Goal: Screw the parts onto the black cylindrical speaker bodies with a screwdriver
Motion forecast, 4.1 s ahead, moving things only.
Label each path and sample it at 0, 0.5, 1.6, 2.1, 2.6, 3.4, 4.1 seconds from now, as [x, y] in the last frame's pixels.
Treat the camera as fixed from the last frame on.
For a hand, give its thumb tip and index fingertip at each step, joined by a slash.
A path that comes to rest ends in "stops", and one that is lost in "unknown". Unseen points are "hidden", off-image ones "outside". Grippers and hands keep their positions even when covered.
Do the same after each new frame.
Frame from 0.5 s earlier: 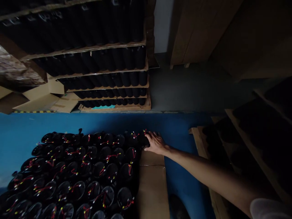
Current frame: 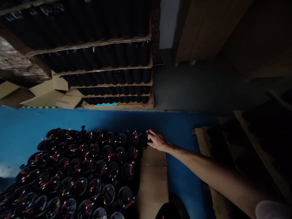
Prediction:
pair of black cylindrical speaker bodies: [143, 139] [149, 138] [158, 141] [158, 141] [158, 141] [157, 141] [154, 142]
right hand: [147, 142]/[146, 137] [151, 136]/[151, 131] unknown

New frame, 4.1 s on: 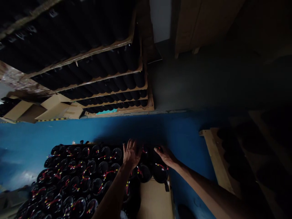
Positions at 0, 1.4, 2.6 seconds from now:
left hand: [142, 148]/[140, 140] [138, 173]/[146, 168] [137, 174]/[144, 169]
right hand: [155, 147]/[155, 144] [158, 146]/[158, 146] [141, 145]/[141, 143]

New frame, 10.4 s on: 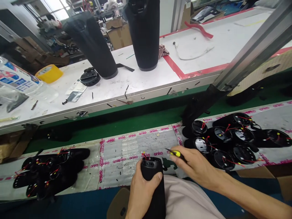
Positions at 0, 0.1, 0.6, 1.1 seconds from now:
yellow and black screwdriver: [177, 154] [169, 160] [171, 161] [168, 172]
left hand: [157, 171]/[144, 158] [157, 172]/[143, 158] [144, 177]/[156, 165] [156, 184]/[140, 157]
right hand: [170, 158]/[167, 157] [166, 162]/[162, 157] [163, 163]/[160, 160] [170, 175]/[165, 171]

